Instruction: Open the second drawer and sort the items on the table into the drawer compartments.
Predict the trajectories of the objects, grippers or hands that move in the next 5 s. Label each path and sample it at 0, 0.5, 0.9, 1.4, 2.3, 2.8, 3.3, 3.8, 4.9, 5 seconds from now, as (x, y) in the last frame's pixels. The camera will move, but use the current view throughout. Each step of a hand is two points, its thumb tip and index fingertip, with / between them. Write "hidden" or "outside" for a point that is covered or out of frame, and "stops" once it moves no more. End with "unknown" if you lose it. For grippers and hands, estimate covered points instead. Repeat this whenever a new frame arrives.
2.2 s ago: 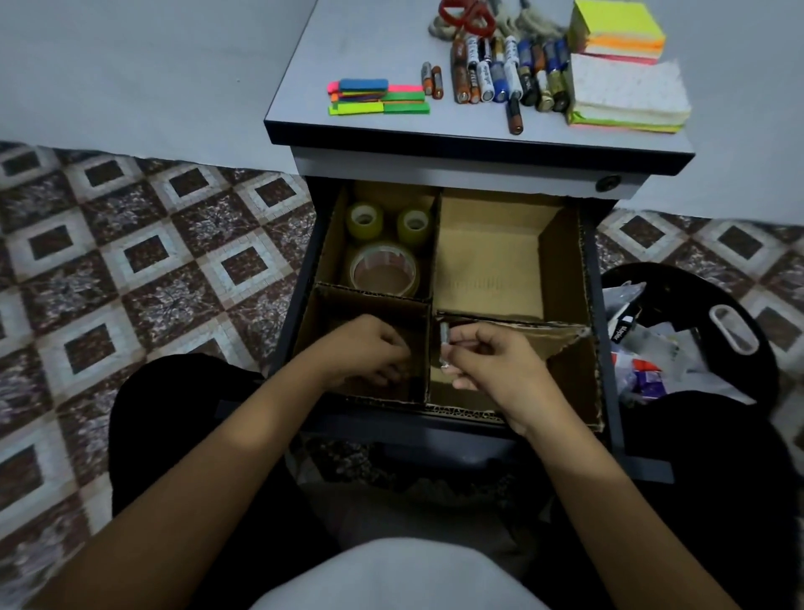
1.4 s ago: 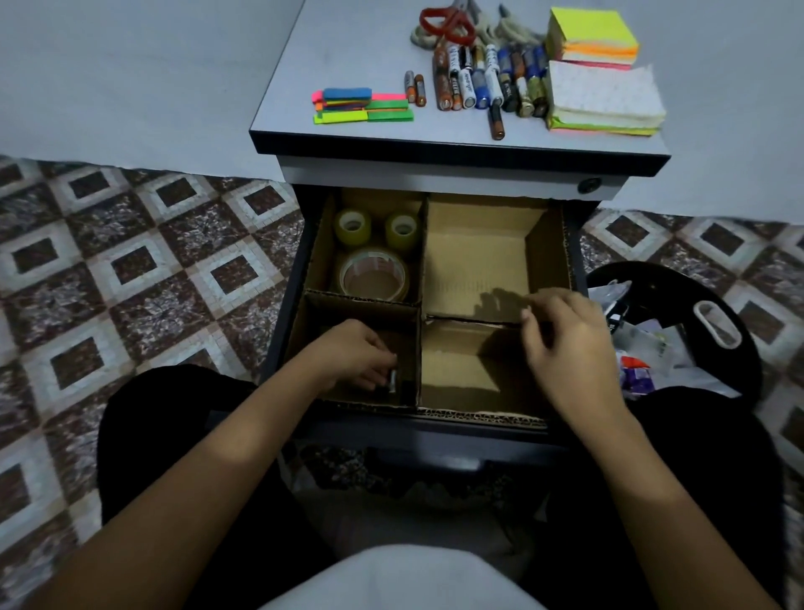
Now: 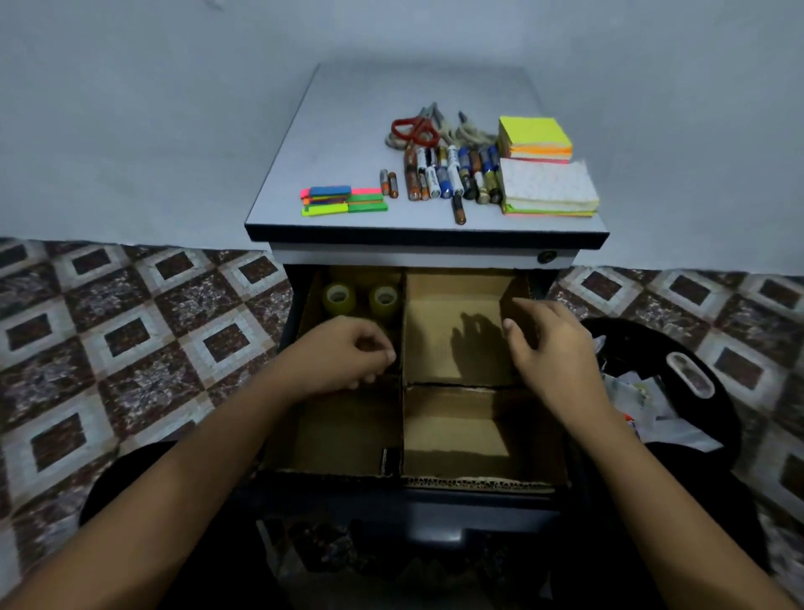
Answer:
slim grey and orange battery: (384, 182) (384, 182) (384, 182) (385, 183) (380, 270) (370, 450) (378, 460) stops
slim black and copper battery: (459, 209) (458, 201) (458, 203) (459, 200) (445, 288) (416, 408) (415, 417) (406, 421) (368, 461) (370, 460)
left hand: (396, 353)/(401, 357) (382, 173)/(390, 181) (379, 169)/(369, 173) (390, 175)/(380, 169) (384, 254)/(379, 260) (376, 424)/(372, 434) (378, 449)/(377, 448) (379, 398)/(385, 407) (368, 441)/(368, 447) (365, 438)/(369, 443)
right hand: (507, 321)/(514, 294) (457, 195)/(474, 202) (462, 200)/(473, 201) (460, 194)/(469, 207) (438, 276)/(441, 288) (409, 394)/(411, 403) (410, 400)/(409, 408) (401, 405)/(399, 411) (518, 390)/(536, 360) (519, 389)/(537, 360)

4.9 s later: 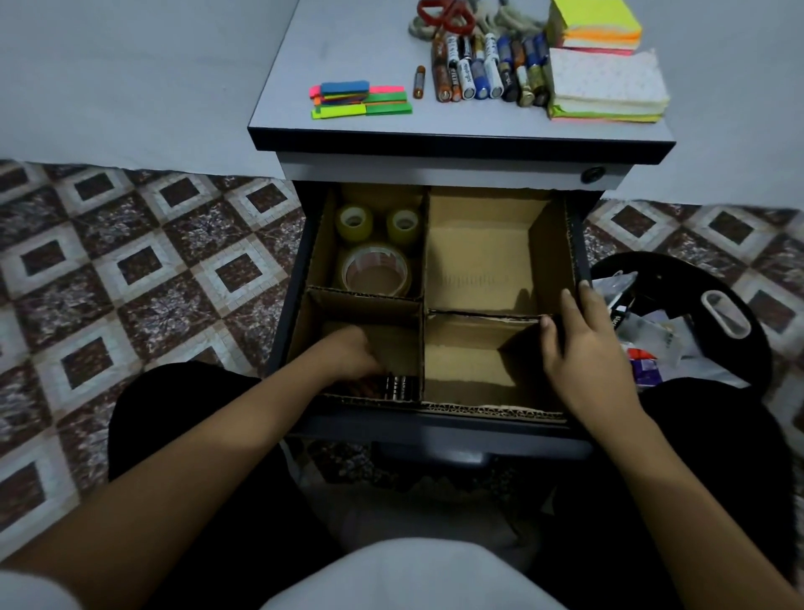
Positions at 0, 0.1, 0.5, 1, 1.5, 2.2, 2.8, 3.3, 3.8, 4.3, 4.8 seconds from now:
slim grey and orange battery: (418, 82) (418, 82) (418, 82) (418, 82) (418, 82) (408, 56) (387, 53) (397, 111) (381, 359) (379, 386) (383, 387)
brown and copper AA battery: (442, 83) (442, 83) (442, 83) (442, 83) (442, 83) (442, 83) (430, 73) (447, 95) (452, 321) (448, 342) (428, 345)
left hand: (386, 369)/(386, 375) (383, 366)/(387, 371) (376, 374)/(394, 373) (412, 290)/(419, 289) (416, 46)/(415, 54) (414, 45)/(396, 41) (397, 36)/(370, 41) (399, 100)/(398, 116) (386, 345)/(379, 359) (376, 382)/(366, 383) (402, 321)/(408, 338)
right hand: (546, 322)/(568, 292) (547, 321)/(568, 292) (546, 320)/(566, 292) (527, 215)/(521, 207) (490, 46)/(479, 74) (443, 52)/(463, 56) (416, 75)/(448, 55) (441, 92)/(455, 101) (445, 316)/(451, 327) (440, 333)/(440, 344) (424, 337)/(416, 342)

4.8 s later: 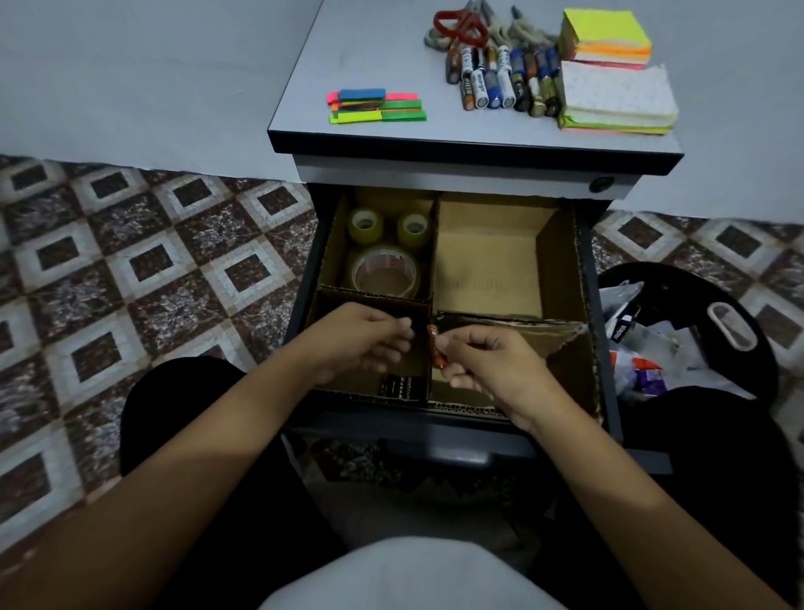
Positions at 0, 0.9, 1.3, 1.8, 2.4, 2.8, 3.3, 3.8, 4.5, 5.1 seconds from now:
brown and copper AA battery: (436, 346) (375, 382) stops
slim grey and orange battery: (467, 94) (467, 94) (467, 94) (467, 94) (467, 94) (467, 94) (469, 97) (446, 52) (422, 58) (413, 59)
left hand: (410, 322)/(415, 339) (383, 360)/(378, 366) (369, 367)/(379, 371) (363, 369)/(377, 367) (433, 233)/(434, 235) (461, 72)/(460, 75) (464, 94)/(465, 79) (442, 44)/(442, 38) (423, 50)/(416, 51) (413, 55)/(408, 56)
right hand: (432, 338)/(424, 342) (546, 337)/(569, 305) (552, 337)/(572, 302) (551, 338)/(570, 304) (537, 228)/(539, 210) (543, 69)/(535, 79) (532, 53)/(528, 79) (469, 70)/(489, 70) (479, 56)/(487, 49) (461, 63)/(484, 64)

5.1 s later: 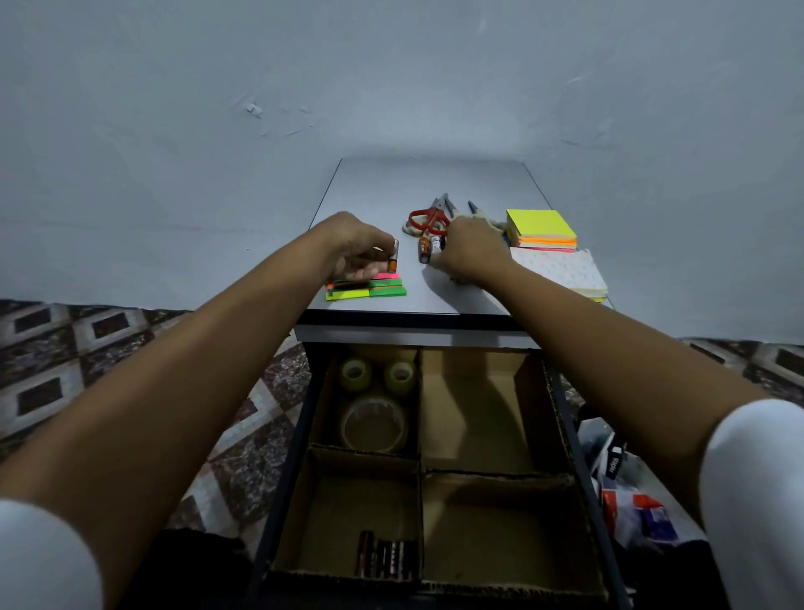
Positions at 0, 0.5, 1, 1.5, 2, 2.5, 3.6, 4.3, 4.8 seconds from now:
slim grey and orange battery: (393, 258) (397, 363) (354, 547) (354, 555) stops
white AA battery: hidden (458, 323) (437, 475) (429, 494) (371, 499) (336, 543) (342, 552) stops
brown and copper AA battery: (425, 249) (425, 249) (425, 249) (425, 249) (425, 249) (425, 249) (425, 249) (334, 259) (336, 252)
blue and silver AA battery: (452, 272) (452, 272) (452, 272) (452, 272) (452, 272) (452, 272) (452, 272) (452, 272) (406, 272)
left hand: (394, 251)/(390, 253) (397, 350)/(405, 341) (359, 519)/(358, 522) (352, 530)/(352, 537) (336, 419)/(342, 411) (320, 424)/(310, 392) (297, 329)/(295, 330) (343, 257)/(329, 255) unknown
right hand: (432, 253)/(450, 253) (449, 309)/(459, 322) (428, 457)/(426, 453) (419, 476)/(421, 473) (366, 484)/(364, 471) (333, 518)/(337, 510) (344, 488)/(339, 477) (418, 271)/(418, 281) (409, 254)/(416, 252)

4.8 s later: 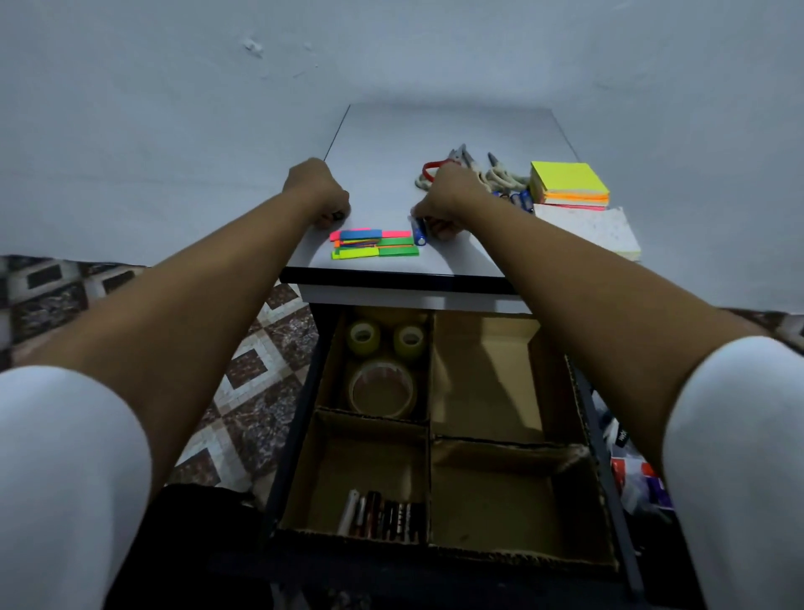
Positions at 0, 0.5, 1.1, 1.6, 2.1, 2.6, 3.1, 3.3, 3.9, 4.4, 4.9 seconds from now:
brown and copper AA battery: (343, 207) (344, 199) (364, 351) (357, 473) (348, 490) (339, 506) stops
blue and silver AA battery: (418, 230) (420, 225) (407, 350) (408, 466) (410, 466) (392, 463) (327, 488) (327, 497) (327, 501) stops
right hand: (422, 210)/(430, 208) (423, 206)/(427, 203) (408, 307)/(412, 321) (406, 423)/(409, 431) (405, 423)/(407, 428) (388, 424)/(387, 427) (333, 465)/(328, 467) (338, 469)/(339, 472) (353, 486)/(318, 500) (345, 458)/(324, 455) (424, 282)/(420, 282)

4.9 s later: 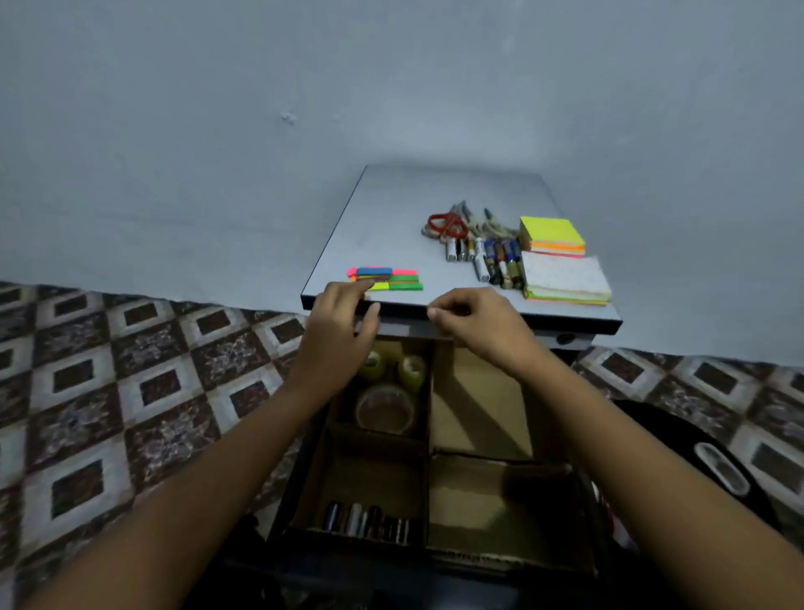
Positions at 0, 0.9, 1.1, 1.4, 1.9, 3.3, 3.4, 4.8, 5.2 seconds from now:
white AA battery with black lettering: (451, 249) (451, 257) (445, 258) (432, 249) (423, 246) (429, 243) (427, 255) (412, 497) (412, 497)
black AA battery: (461, 249) (461, 249) (461, 249) (461, 252) (457, 253) (465, 243) (463, 252) (440, 475) (424, 476)
left hand: (374, 303)/(371, 285) (456, 246)/(446, 241) (447, 253)/(446, 245) (435, 243)/(432, 241) (426, 240)/(422, 240) (433, 239)/(426, 239) (432, 252)/(426, 254) (403, 473)/(406, 482) (419, 453)/(423, 459)
right hand: (427, 309)/(423, 310) (490, 235)/(491, 241) (484, 238)/(492, 241) (462, 234)/(471, 234) (441, 244)/(459, 222) (462, 238)/(476, 236) (458, 248)/(472, 252) (432, 467)/(435, 476) (418, 469)/(414, 473)

